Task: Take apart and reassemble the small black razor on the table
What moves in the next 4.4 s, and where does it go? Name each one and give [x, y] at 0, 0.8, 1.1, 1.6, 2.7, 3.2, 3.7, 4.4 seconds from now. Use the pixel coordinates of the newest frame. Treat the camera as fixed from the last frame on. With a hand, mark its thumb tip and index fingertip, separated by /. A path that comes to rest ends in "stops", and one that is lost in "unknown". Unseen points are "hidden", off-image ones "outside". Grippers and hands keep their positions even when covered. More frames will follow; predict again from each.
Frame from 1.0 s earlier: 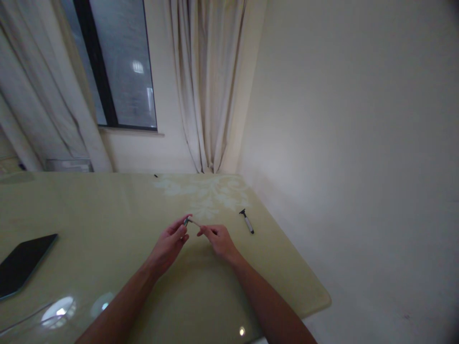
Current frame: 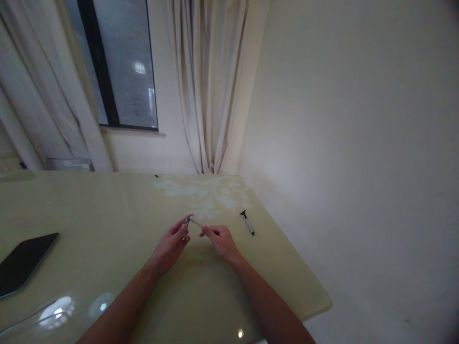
green and black razor cartridge: [187, 221] [187, 224] [188, 224] [189, 224] [198, 225] [232, 219] [234, 220] [236, 221]
white toothbrush with dark bristles: [202, 226] [200, 231] [201, 232] [202, 233] [250, 207] [256, 219] stops
left hand: [187, 225]/[191, 217] [187, 226]/[191, 216] [189, 227]/[191, 217] [188, 227]/[191, 217] [198, 228]/[196, 220] [234, 224]/[233, 216] unknown
right hand: [203, 227]/[198, 238] [201, 229]/[196, 239] [202, 228]/[196, 238] [202, 229]/[197, 238] [244, 208]/[240, 208] [257, 221]/[254, 222] [257, 221]/[255, 222] [255, 208]/[253, 213]

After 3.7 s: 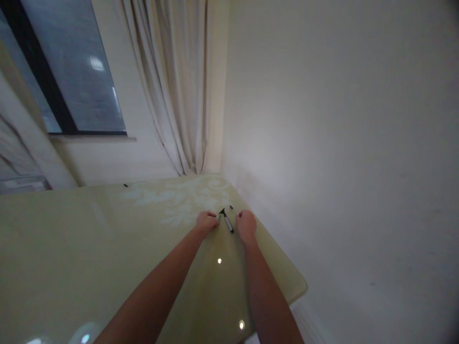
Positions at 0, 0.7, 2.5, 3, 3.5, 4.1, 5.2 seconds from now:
black and silver razor handle: [228, 222] [228, 222] [226, 216] [186, 222] [150, 234] [152, 237] [148, 237]
green and black razor cartridge: [215, 219] [218, 220] [212, 220] [136, 243] [131, 240] [133, 239] [127, 241]
green and black razor cartridge: [222, 210] [222, 210] [223, 210] [181, 214] [148, 223] [148, 223] [145, 225]
white toothbrush with dark bristles: [237, 215] [236, 214] [236, 219] [236, 219] [236, 219] [236, 219] [150, 243]
right hand: [240, 216]/[238, 218] [235, 204]/[234, 209] [229, 219]/[231, 220] [190, 223]/[192, 226] [154, 234]/[160, 232] [187, 217]/[192, 216] [167, 231]/[169, 227]

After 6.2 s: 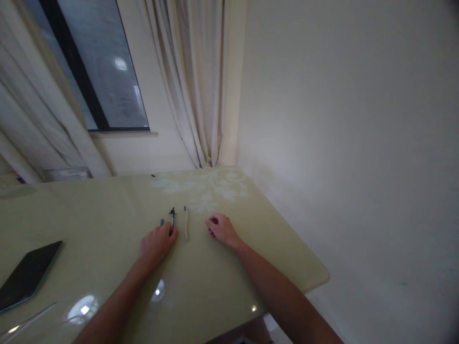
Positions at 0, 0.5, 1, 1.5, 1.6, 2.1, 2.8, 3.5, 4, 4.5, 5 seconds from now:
black and silver razor handle: [173, 222] [212, 216] [207, 231] [208, 227] [217, 224] [234, 207] [245, 204] [230, 210] [212, 221] [214, 223] [211, 229]
green and black razor cartridge: [162, 222] [162, 222] [162, 222] [162, 222] [162, 222] [162, 222] [162, 222] [162, 223] [198, 230] [196, 225] [194, 229]
green and black razor cartridge: [171, 210] [208, 198] [194, 223] [192, 221] [190, 221] [206, 221] [230, 211] stops
left hand: [175, 225]/[171, 234] [201, 226]/[201, 235] [197, 229]/[199, 217] [195, 227]/[196, 214] [194, 226]/[195, 213] [208, 224]/[207, 216] [233, 215]/[232, 208] [162, 227]/[161, 222] [203, 234]/[200, 224] [197, 226]/[202, 227] [198, 231]/[202, 224]
right hand: [206, 220]/[208, 226] [209, 211]/[206, 218] [202, 222]/[201, 239] [206, 218]/[210, 233] [213, 210]/[214, 227] [236, 192]/[231, 209] [251, 190]/[243, 204] [229, 197]/[225, 213] [198, 227]/[197, 229] [198, 227]/[202, 230] [199, 232]/[198, 223]

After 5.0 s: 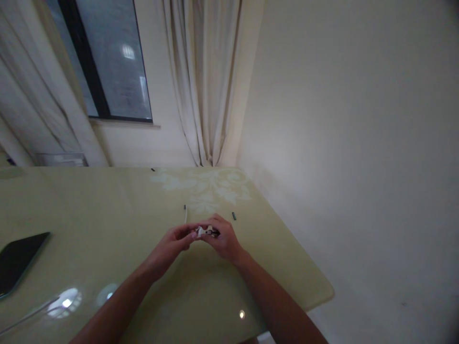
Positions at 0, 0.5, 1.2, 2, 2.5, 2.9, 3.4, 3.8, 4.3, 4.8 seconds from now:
black and silver razor handle: [211, 232] [209, 227] [209, 228] [209, 230] [208, 229] [208, 230] [209, 226] [208, 227] [207, 228] [237, 213]
green and black razor cartridge: [196, 232] [192, 225] [192, 225] [192, 226] [193, 225] [194, 227] [195, 225] [194, 226] [193, 226] [232, 197]
left hand: [197, 233]/[201, 226] [194, 232]/[195, 217] [195, 232]/[195, 218] [195, 233]/[196, 217] [195, 232]/[195, 218] [197, 233]/[198, 219] [198, 231]/[198, 217] [195, 232]/[196, 218] [196, 230]/[196, 218] [203, 228]/[201, 232]
right hand: [198, 234]/[198, 225] [202, 228]/[199, 227] [202, 230]/[199, 228] [201, 231]/[199, 229] [200, 232]/[194, 227] [200, 232]/[194, 229] [202, 228]/[198, 225] [201, 229]/[197, 229] [198, 229]/[196, 235] [234, 199]/[226, 204]

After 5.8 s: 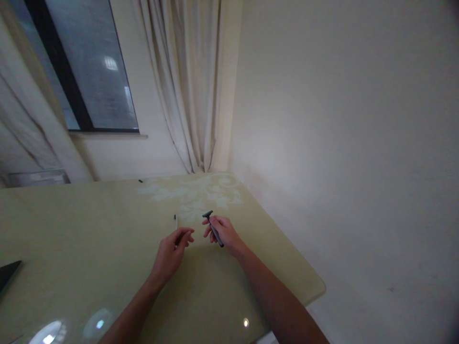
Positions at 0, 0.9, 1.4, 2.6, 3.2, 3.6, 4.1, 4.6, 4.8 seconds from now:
black and silver razor handle: [214, 230] [241, 214] [238, 216] [241, 224] stops
green and black razor cartridge: [207, 214] [237, 209] [234, 211] stops
green and black razor cartridge: [226, 221] [226, 221] [226, 221] [193, 232] [202, 237] [198, 235] [188, 230] [185, 227] [185, 227]
white toothbrush with dark bristles: [176, 226] [177, 231] [195, 224] [206, 224] [210, 224] [205, 224] [201, 232] stops
left hand: [191, 232]/[193, 231] [179, 235]/[174, 245] [194, 230]/[193, 239] [198, 235]/[190, 226] [203, 239]/[199, 236] [200, 239]/[199, 228] [190, 233]/[190, 223] stops
right hand: [210, 215]/[203, 222] [241, 212]/[239, 214] [239, 213]/[238, 216] [198, 229]/[200, 235] [203, 230]/[206, 233] [202, 227]/[200, 236] [202, 228]/[200, 241] [201, 230]/[194, 238] [201, 230]/[194, 235]

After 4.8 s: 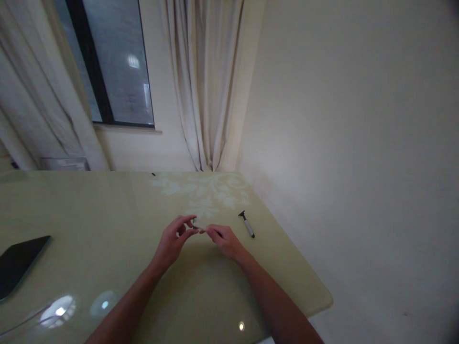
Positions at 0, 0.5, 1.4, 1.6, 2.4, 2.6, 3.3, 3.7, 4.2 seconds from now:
white toothbrush with dark bristles: [206, 230] [208, 232] [211, 224] [208, 231] [208, 229] [208, 232] [208, 232] [209, 225] [240, 206]
right hand: [209, 228]/[201, 232] [209, 226]/[203, 232] [211, 224]/[207, 233] [209, 228]/[206, 236] [209, 227]/[205, 233] [209, 228]/[203, 233] [208, 229]/[203, 234] [210, 225]/[205, 229] [241, 208]/[236, 206]

